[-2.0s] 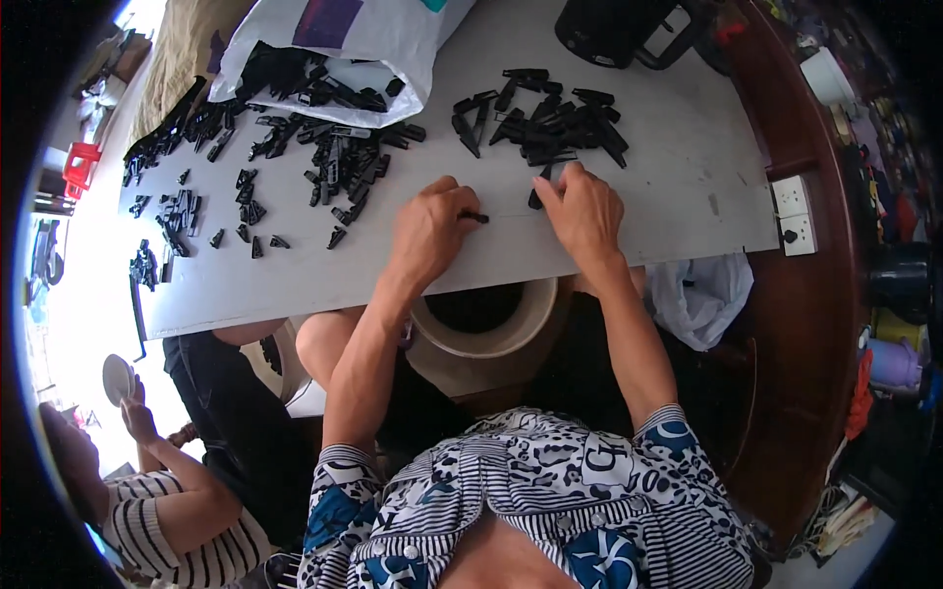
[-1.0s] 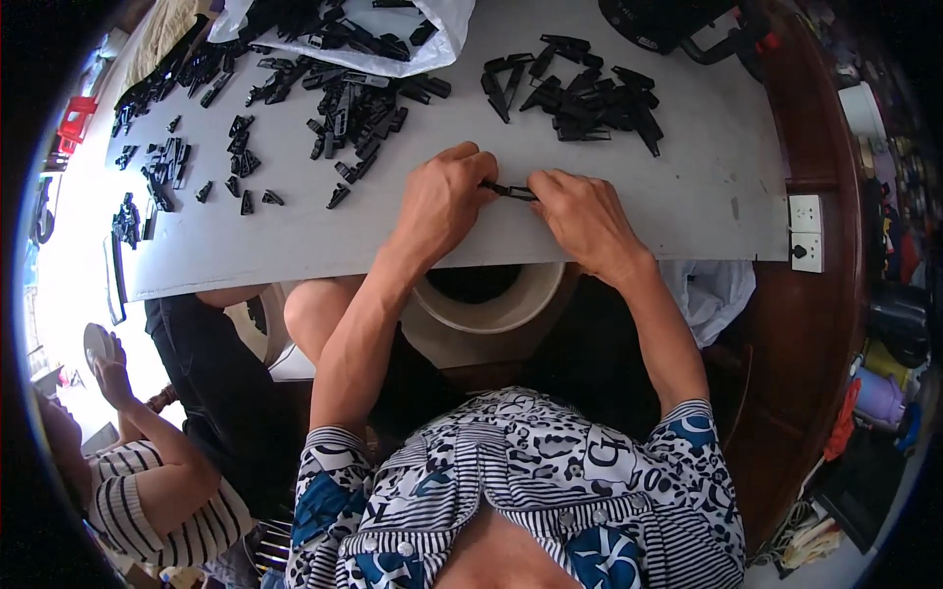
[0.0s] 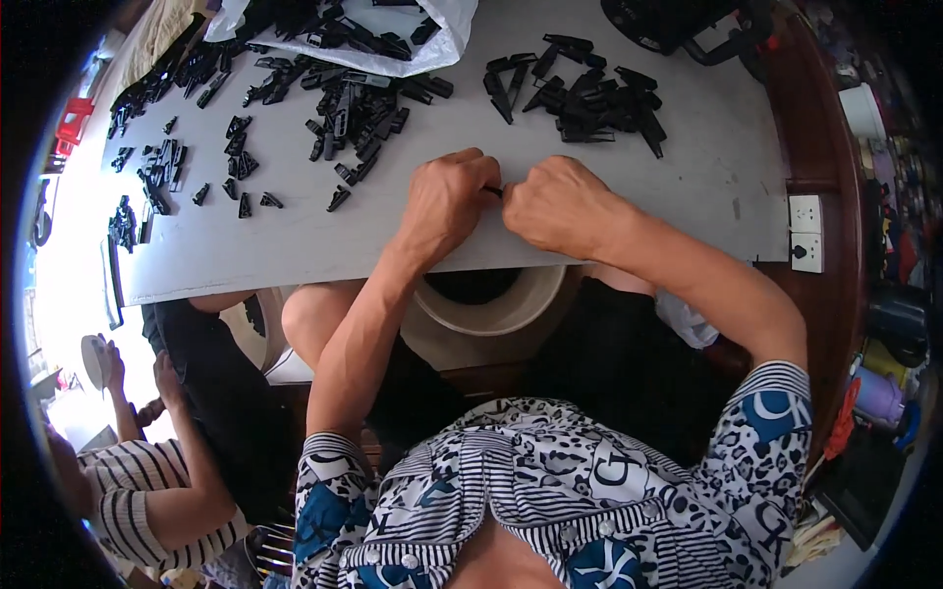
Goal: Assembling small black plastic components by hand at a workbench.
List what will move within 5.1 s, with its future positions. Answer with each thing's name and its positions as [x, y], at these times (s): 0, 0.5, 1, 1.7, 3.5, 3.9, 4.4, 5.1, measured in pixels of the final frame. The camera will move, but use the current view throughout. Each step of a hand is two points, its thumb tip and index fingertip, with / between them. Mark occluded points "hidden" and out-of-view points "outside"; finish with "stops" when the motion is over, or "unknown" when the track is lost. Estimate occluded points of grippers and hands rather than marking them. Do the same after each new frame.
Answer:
short black plastic clip piece: [492, 190] [487, 186] [482, 183] [526, 230] hidden hidden hidden hidden
long black plastic clip piece: [516, 193] [517, 192] [518, 191] [548, 239] hidden hidden hidden hidden
bunch of black plastic clip pieces: [354, 119] [354, 119] [354, 119] [354, 119] [357, 111] [428, 117] [426, 107] [417, 115]
left hand: [488, 194]/[487, 185] [484, 191]/[491, 186] [478, 188]/[474, 176] [529, 214]/[533, 199] [363, 141]/[333, 105] [414, 149]/[407, 112] [445, 146]/[435, 139] [458, 175]/[455, 163]
right hand: [527, 213]/[538, 215] [527, 220]/[534, 222] [538, 203]/[549, 192] [549, 258]/[559, 248] unknown

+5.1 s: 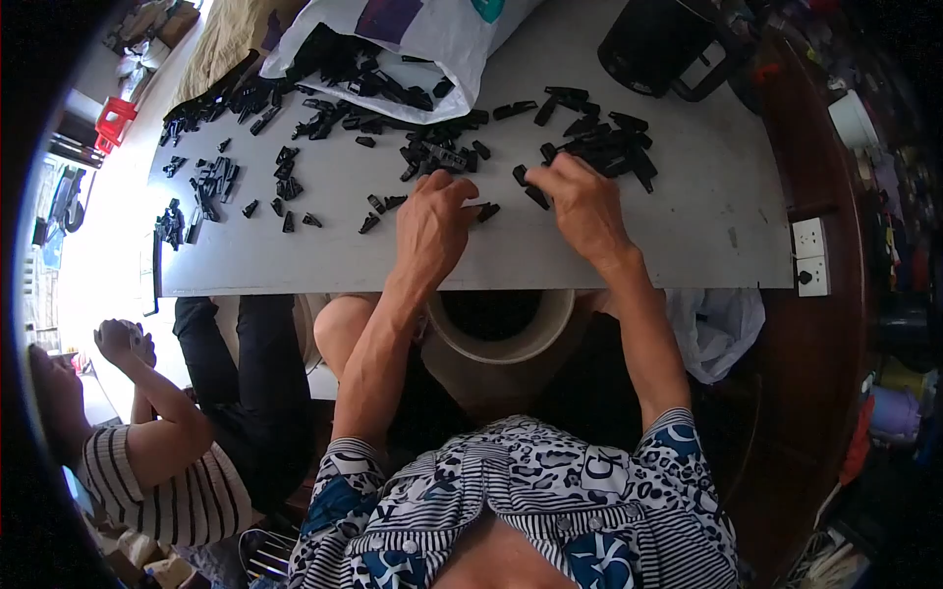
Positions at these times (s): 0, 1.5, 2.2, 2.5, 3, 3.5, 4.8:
long black plastic clip piece: [532, 188] [534, 240] [525, 240] hidden hidden hidden [540, 237]
left hand: [474, 210]/[472, 199] [497, 245]/[500, 230] [501, 246]/[498, 236] [497, 240]/[495, 231] [511, 250]/[507, 241] [508, 237]/[509, 232] [512, 238]/[505, 227]
right hand: [554, 184]/[548, 175] [541, 247]/[548, 235] [545, 240]/[542, 233] [541, 244]/[542, 248] [545, 259]/[551, 260] [542, 254]/[549, 257] [550, 251]/[560, 242]

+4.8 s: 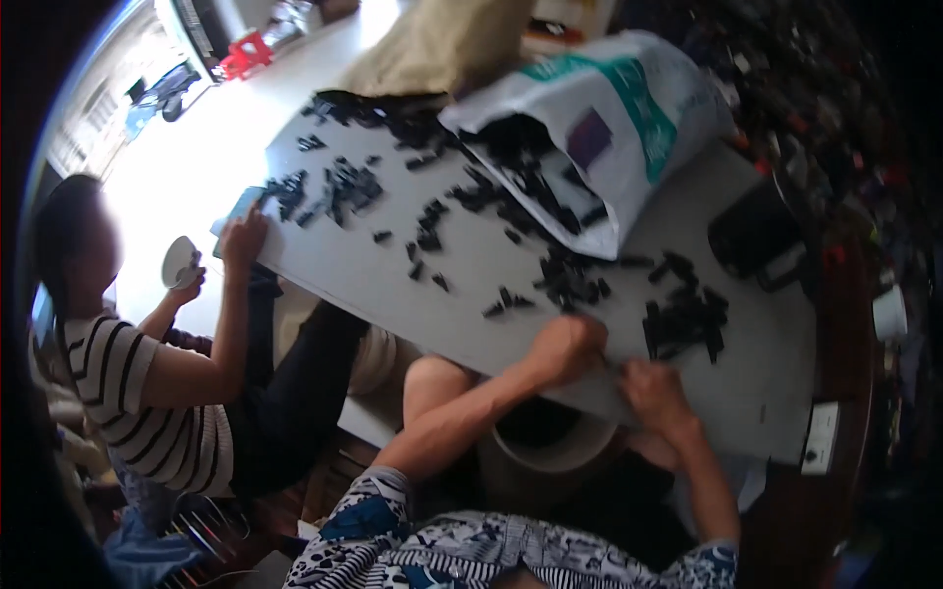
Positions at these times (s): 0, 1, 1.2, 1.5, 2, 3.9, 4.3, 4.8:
long black plastic clip piece: [614, 368] [561, 430] hidden hidden hidden hidden hidden hidden
long black plastic clip piece: hidden [589, 313] [585, 319] [591, 334] [603, 340] [609, 360] [599, 363] hidden
short black plastic clip piece: [522, 302] [522, 302] [522, 302] [522, 302] [522, 302] [586, 350] stops
left hand: [593, 362]/[591, 352] [580, 326]/[582, 316] [574, 319]/[575, 310] [576, 339]/[575, 325] [603, 360]/[612, 330] [575, 354]/[577, 346] stops
right hand: [618, 383]/[629, 378] [571, 442]/[581, 435] [580, 432]/[587, 420] [659, 344]/[652, 333] [601, 333]/[604, 320] [606, 368]/[618, 365] [608, 367]/[611, 369] [609, 366]/[606, 368]

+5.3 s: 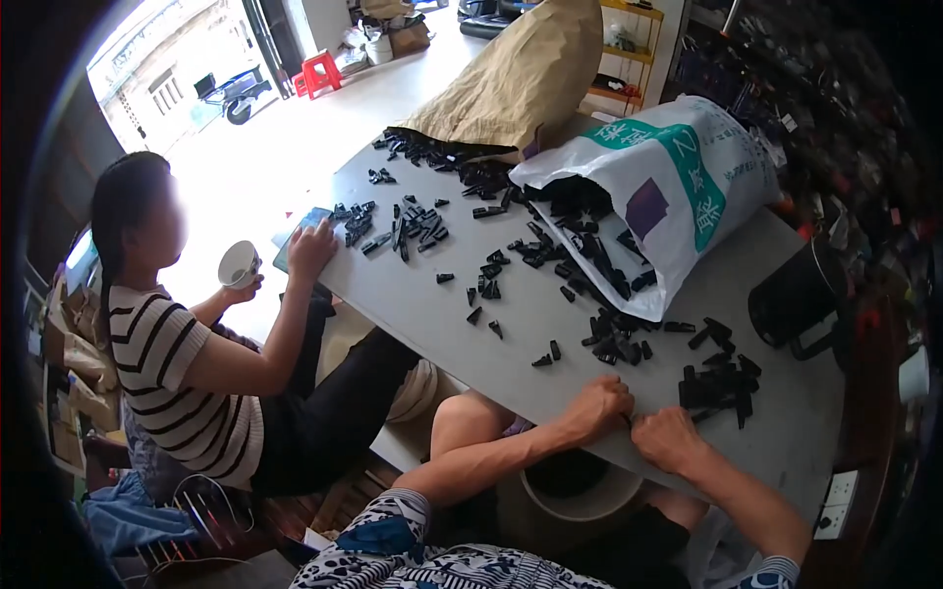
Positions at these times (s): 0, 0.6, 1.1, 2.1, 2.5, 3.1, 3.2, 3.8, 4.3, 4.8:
short black plastic clip piece: [626, 420] [642, 421] [656, 422] hidden hidden hidden hidden hidden hidden hidden
short black plastic clip piece: [556, 349] [556, 349] [556, 349] hidden hidden [612, 398] stops
long black plastic clip piece: hidden hidden hidden hidden hidden [659, 346] [657, 371] [631, 413] [624, 409] hidden
left hand: [627, 424]/[625, 416] [629, 423]/[626, 417] [654, 419]/[653, 416] [576, 343]/[565, 332] [608, 372]/[607, 368] [605, 403]/[609, 392] stops
right hand: [650, 438]/[654, 443] [649, 439]/[649, 438] [679, 446]/[686, 445] [592, 476]/[597, 471] [634, 341]/[646, 334] [657, 362]/[664, 354] [655, 383]/[661, 372] [648, 422]/[650, 420] [642, 415]/[642, 416] [637, 423]/[640, 424]

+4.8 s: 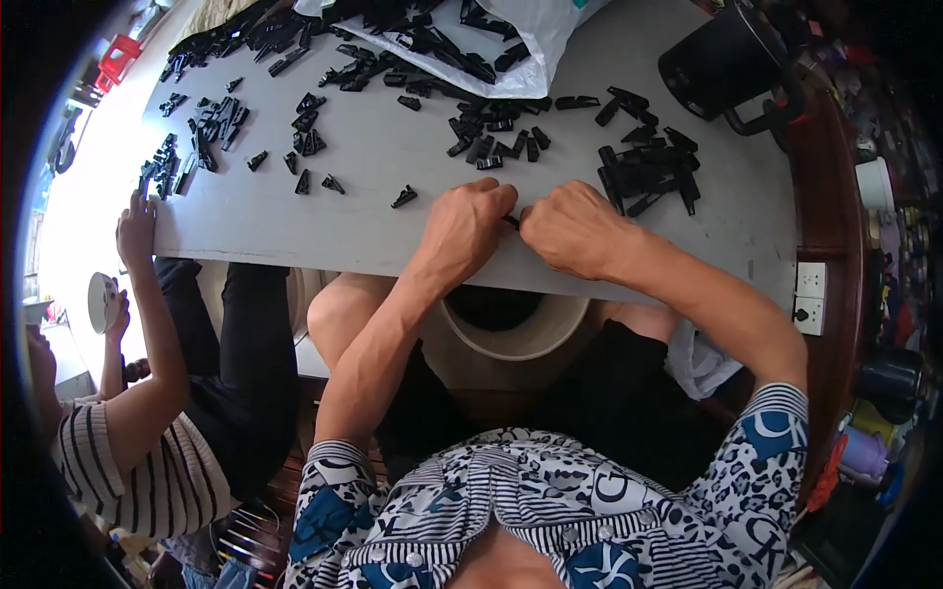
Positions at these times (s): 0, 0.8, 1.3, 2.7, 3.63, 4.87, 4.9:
short black plastic clip piece: [404, 196] [404, 196] [404, 196] hidden [513, 205] [516, 213] [517, 214]
long black plastic clip piece: hidden hidden hidden hidden [599, 180] [543, 220] [544, 221]
left hand: [500, 222]/[498, 211] [492, 215]/[499, 209] [493, 215]/[500, 212] [446, 180]/[432, 167] [521, 202]/[517, 190] [509, 223]/[514, 207] [509, 223]/[514, 207]
right hand: [548, 235]/[553, 235] [535, 231]/[534, 231] [540, 235]/[541, 233] [546, 328]/[559, 324] [596, 192]/[613, 180] [563, 228]/[561, 216] [563, 227]/[562, 216]

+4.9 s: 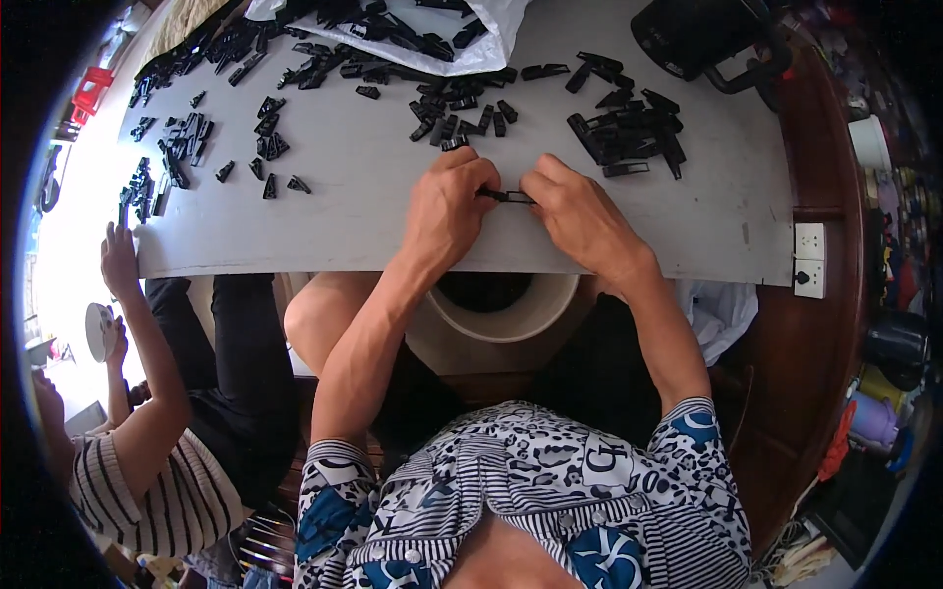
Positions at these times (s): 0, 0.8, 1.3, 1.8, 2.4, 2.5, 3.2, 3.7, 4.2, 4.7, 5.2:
short black plastic clip piece: [489, 193] [489, 194] hidden hidden [481, 187] [490, 189] [542, 243] hidden hidden hidden hidden
long black plastic clip piece: [520, 197] [504, 200] hidden hidden [523, 192] [536, 195] [557, 249] [511, 304] hidden hidden hidden
short black plastic clip piece: hidden hidden hidden hidden hidden hidden [456, 144] [460, 141] [483, 174] [500, 184] [501, 193]
long black plastic clip piece: hidden hidden hidden hidden [583, 133] [583, 133] [583, 133] [583, 133] [576, 123] [549, 156] [570, 148]
left hand: [484, 203]/[488, 186] [481, 197]/[483, 187] [477, 197]/[482, 190] [473, 195]/[478, 187] [481, 194]/[472, 182] [490, 197]/[479, 189] [542, 249]/[533, 228] [463, 152]/[455, 140] [481, 182]/[485, 166] [490, 194]/[496, 176] [492, 199]/[499, 183]
right hand: [541, 202]/[538, 191] [531, 197]/[530, 193] [519, 220]/[529, 218] [521, 213]/[529, 210] [550, 208]/[556, 200] [562, 207]/[571, 199] [563, 260]/[574, 254] [540, 317]/[548, 312] [578, 134]/[589, 124] [553, 164]/[552, 143] [574, 149]/[579, 133]

